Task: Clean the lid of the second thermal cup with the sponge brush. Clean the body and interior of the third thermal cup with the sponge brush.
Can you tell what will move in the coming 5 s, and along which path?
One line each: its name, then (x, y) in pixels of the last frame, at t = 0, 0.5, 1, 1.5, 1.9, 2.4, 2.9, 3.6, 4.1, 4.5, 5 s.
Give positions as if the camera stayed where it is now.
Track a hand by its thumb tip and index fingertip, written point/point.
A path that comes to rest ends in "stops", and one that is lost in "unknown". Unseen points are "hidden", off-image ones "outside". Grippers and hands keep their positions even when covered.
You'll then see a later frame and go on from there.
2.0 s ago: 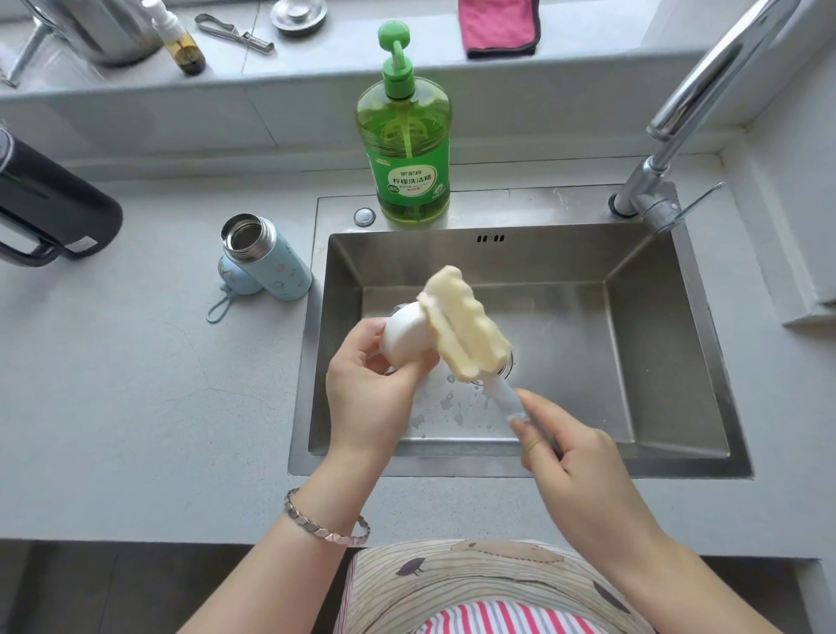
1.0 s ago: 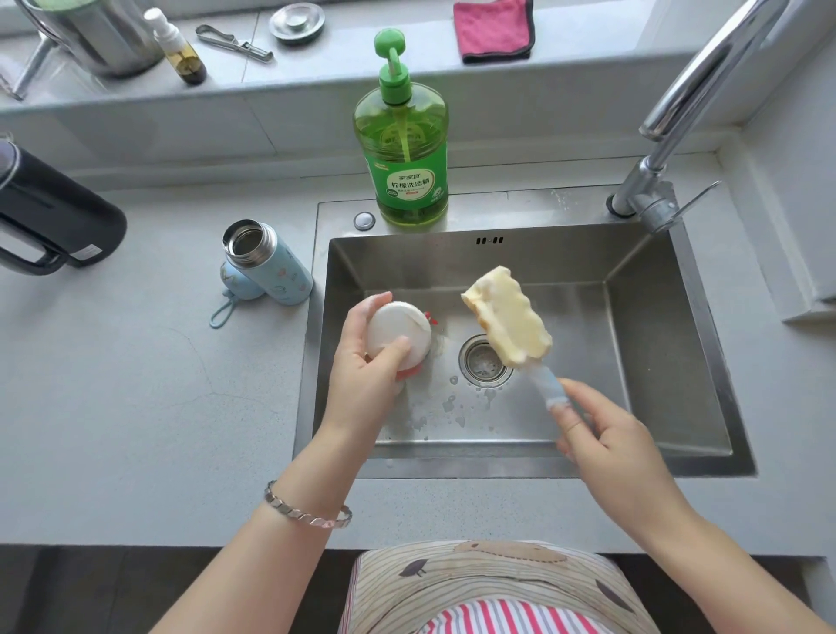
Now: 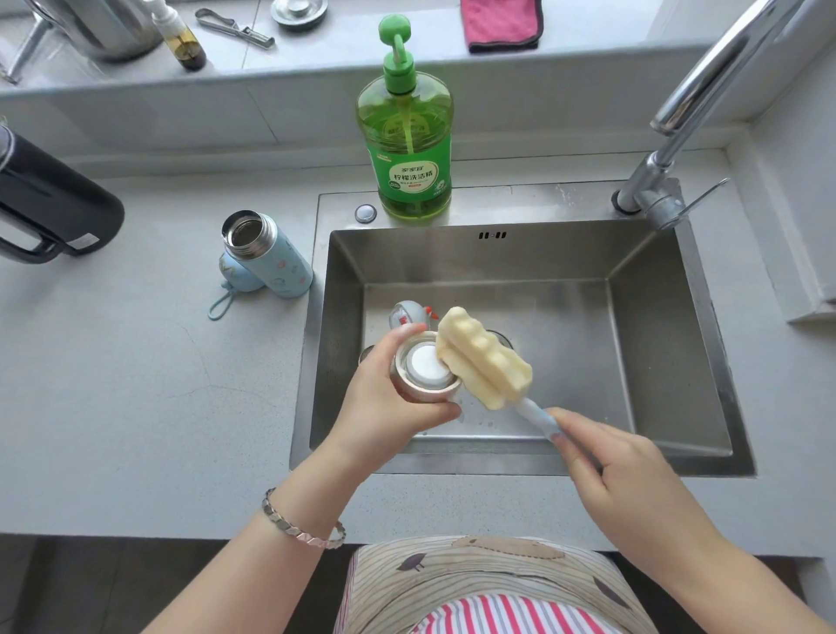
yellow sponge brush with blue handle: (503, 382) (506, 368) (499, 371) (491, 374) (499, 383) (490, 405) (483, 383) (504, 369) (485, 342) (475, 324) (468, 307)
round white cup lid: (426, 365) (426, 357) (428, 365) (425, 370) (417, 355) (414, 360) (422, 376) (363, 356) (383, 356) (377, 351) (373, 357)
left hand: (463, 412)/(437, 328) (460, 398)/(432, 319) (458, 407)/(438, 320) (456, 408)/(438, 328) (446, 397)/(420, 319) (445, 402)/(422, 328) (449, 411)/(436, 340) (379, 373)/(358, 328) (381, 369)/(373, 340) (392, 355)/(369, 316) (270, 264)/(255, 251)
right hand: (550, 432)/(527, 430) (568, 419)/(549, 400) (553, 420)/(537, 402) (541, 416)/(525, 421) (555, 427)/(534, 431) (541, 445)/(528, 450) (542, 415)/(526, 418) (545, 398)/(536, 413) (521, 366)/(519, 383) (510, 346)/(502, 362) (503, 335)/(497, 349)

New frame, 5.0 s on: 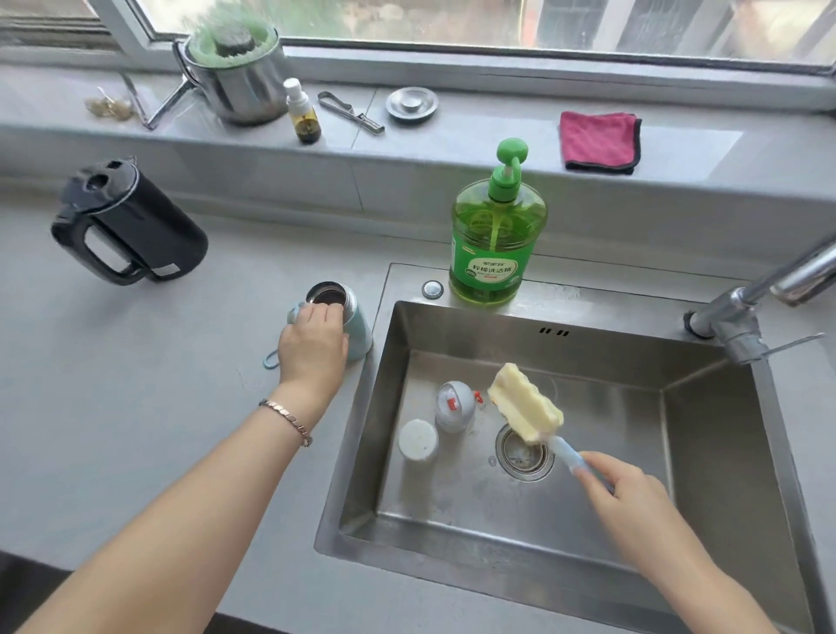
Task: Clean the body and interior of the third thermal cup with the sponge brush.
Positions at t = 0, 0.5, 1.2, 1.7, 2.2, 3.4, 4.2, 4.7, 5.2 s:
yellow sponge brush with blue handle: (539, 422) (604, 444) (611, 491) (566, 487) (545, 516) (651, 454) (621, 456) (570, 494) (560, 504)
light blue thermal cup body: (347, 323) (467, 437) (521, 475) (540, 485) (556, 473) (539, 504) (529, 473) (530, 456) (540, 446)
left hand: (342, 334)/(330, 319) (425, 434)/(444, 440) (499, 485)/(516, 488) (520, 500)/(499, 538) (491, 464)/(513, 487) (493, 472)/(500, 498) (489, 477)/(499, 471) (482, 459)/(500, 470) (484, 452)/(505, 470)
right hand: (577, 463)/(566, 475) (646, 512)/(626, 529) (632, 555)/(617, 525) (612, 545)/(589, 525) (590, 590)/(568, 560) (619, 551)/(638, 494) (654, 514)/(629, 526) (613, 553)/(592, 549) (605, 573)/(579, 551)

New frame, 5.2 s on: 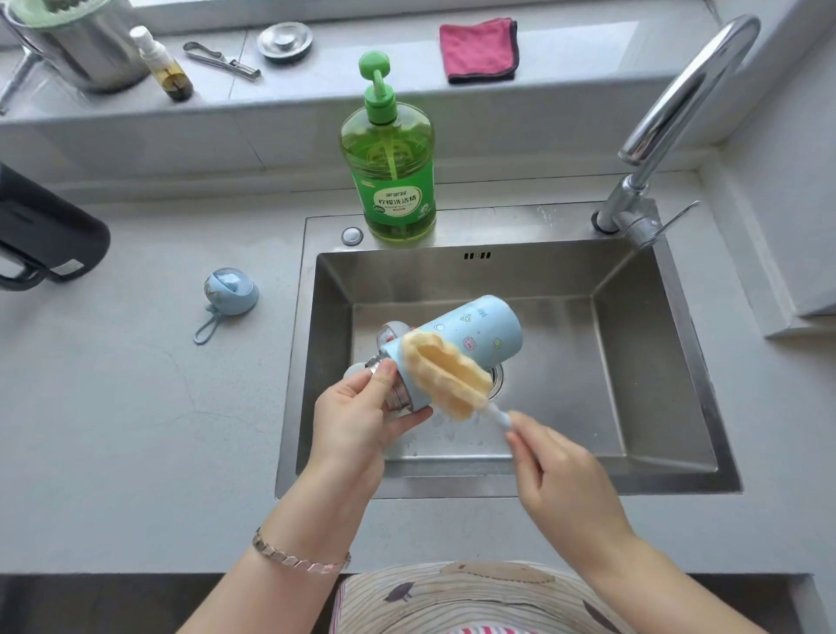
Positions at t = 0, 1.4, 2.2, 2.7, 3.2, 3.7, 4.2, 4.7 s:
yellow sponge brush with blue handle: (466, 391) (553, 321) (522, 327) (469, 377) (445, 402) (513, 362) (546, 333) (510, 287)
light blue thermal cup body: (452, 349) (459, 380) (443, 365) (447, 346) (437, 328) (419, 327) (461, 399) (479, 381)
left hand: (391, 361)/(414, 373) (396, 370)/(416, 386) (394, 366)/(410, 375) (393, 346)/(412, 363) (380, 337)/(398, 350) (370, 334)/(383, 345) (391, 399)/(416, 410) (511, 434)/(479, 343)
right hand: (505, 436)/(489, 428) (547, 374)/(540, 367) (541, 380)/(522, 329) (506, 426)/(473, 385) (490, 447)/(463, 413) (533, 412)/(512, 378) (515, 382)/(511, 387) (458, 398)/(491, 350)

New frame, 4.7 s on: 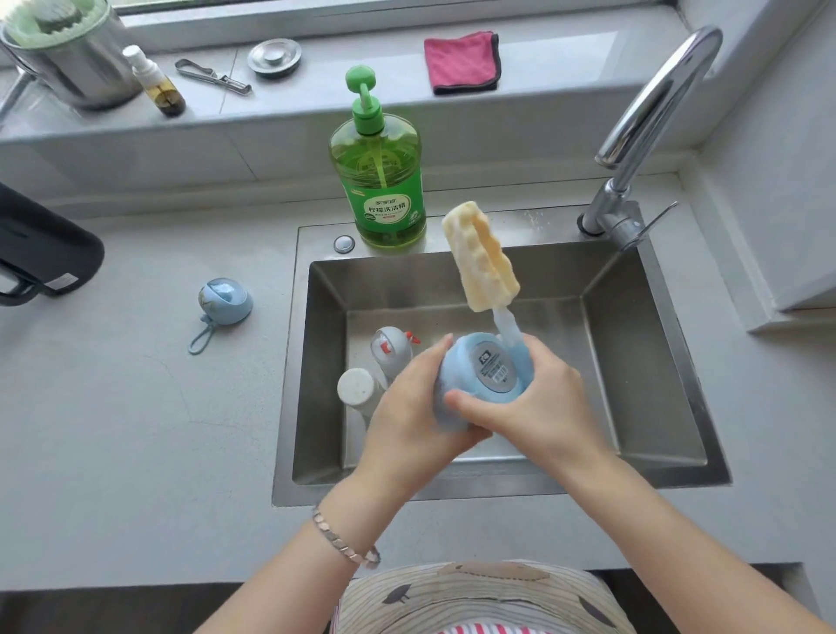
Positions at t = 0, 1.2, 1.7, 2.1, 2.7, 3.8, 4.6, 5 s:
yellow sponge brush with blue handle: (494, 288) (469, 383) (475, 385) (464, 395) (473, 383) (485, 336) (485, 355) (460, 371)
light blue thermal cup body: (468, 380) (410, 372) (418, 379) (413, 382) (414, 380) (419, 409) (420, 387) (405, 420)
left hand: (500, 431)/(468, 344) (442, 409)/(406, 340) (438, 420)/(407, 349) (434, 421)/(405, 351) (440, 419)/(408, 347) (428, 431)/(463, 376) (443, 359)/(415, 351) (452, 402)/(420, 369)
right hand: (447, 397)/(478, 349) (500, 416)/(476, 410) (506, 414)/(479, 410) (497, 423)/(473, 426) (504, 415)/(477, 412) (448, 412)/(477, 411) (471, 408)/(475, 417) (505, 401)/(533, 421)

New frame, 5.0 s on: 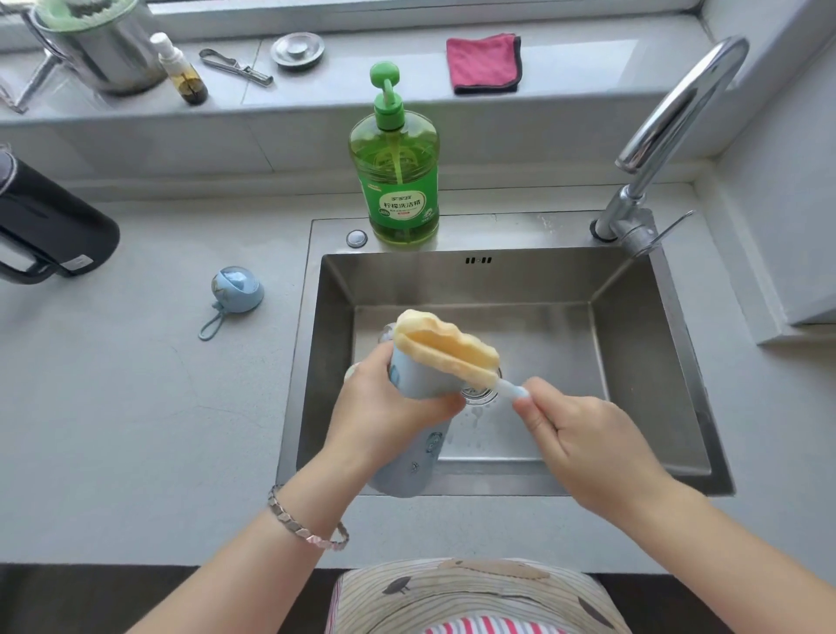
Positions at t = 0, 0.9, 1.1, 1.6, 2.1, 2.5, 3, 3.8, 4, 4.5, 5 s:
yellow sponge brush with blue handle: (473, 366) (482, 373) (485, 379) (491, 382) (491, 383) (485, 398) (483, 405) (477, 419) (482, 413) (481, 402) (499, 433)
light blue thermal cup body: (415, 412) (385, 400) (371, 400) (382, 411) (382, 409) (389, 381) (401, 404) (395, 413) (400, 424) (397, 419) (377, 418)
left hand: (463, 396)/(432, 363) (419, 433)/(402, 357) (400, 444)/(396, 362) (401, 452)/(407, 377) (407, 446)/(412, 372) (430, 403)/(396, 344) (445, 419)/(413, 371) (433, 405)/(397, 375) (442, 415)/(405, 384) (439, 411)/(408, 375) (395, 453)/(423, 378)
right hand: (516, 397)/(544, 419) (520, 389)/(562, 441) (527, 387)/(573, 440) (527, 391)/(575, 441) (526, 391)/(578, 442) (510, 422)/(561, 474) (508, 425)/(549, 478) (507, 437)/(550, 499) (512, 426)/(553, 488) (511, 419)/(555, 475) (515, 420)/(589, 447)

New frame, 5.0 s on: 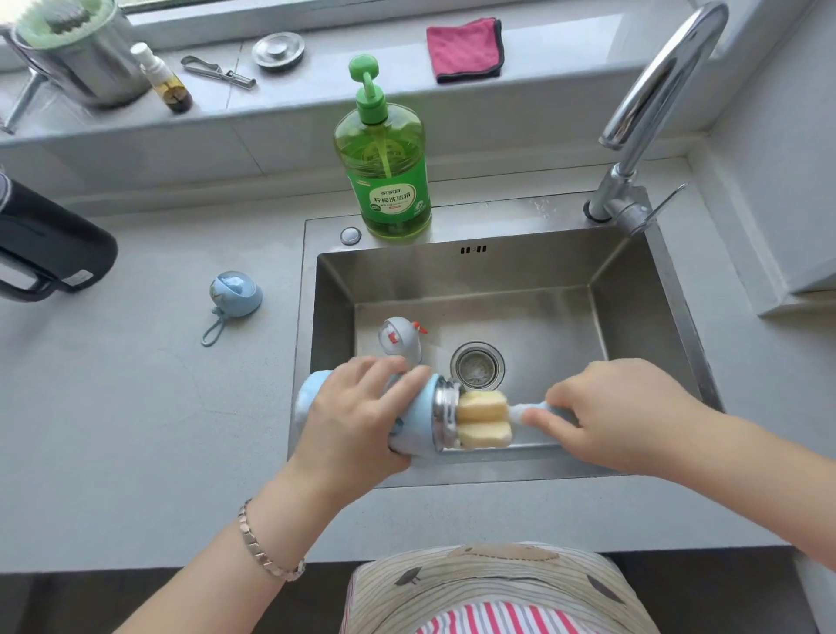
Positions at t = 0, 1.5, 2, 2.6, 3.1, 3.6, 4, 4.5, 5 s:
yellow sponge brush with blue handle: (496, 417) (484, 422) (475, 400) (471, 400) (455, 413) (452, 401) (468, 410) (463, 402) (461, 413)
light blue thermal cup body: (378, 410) (390, 424) (394, 426) (434, 420) (425, 431) (416, 423) (436, 434) (415, 420) (416, 423)
left hand: (398, 444)/(420, 368) (421, 465)/(425, 379) (424, 474)/(424, 384) (457, 457)/(445, 375) (456, 474)/(444, 392) (446, 464)/(434, 386) (454, 478)/(448, 390) (443, 460)/(427, 376) (444, 460)/(425, 379)
right hand: (512, 403)/(587, 425) (496, 425)/(570, 433) (486, 398)/(563, 420) (473, 387)/(491, 423) (472, 388)/(489, 434) (490, 371)/(498, 416) (480, 389)/(490, 424) (489, 383)/(510, 417) (485, 398)/(505, 430)

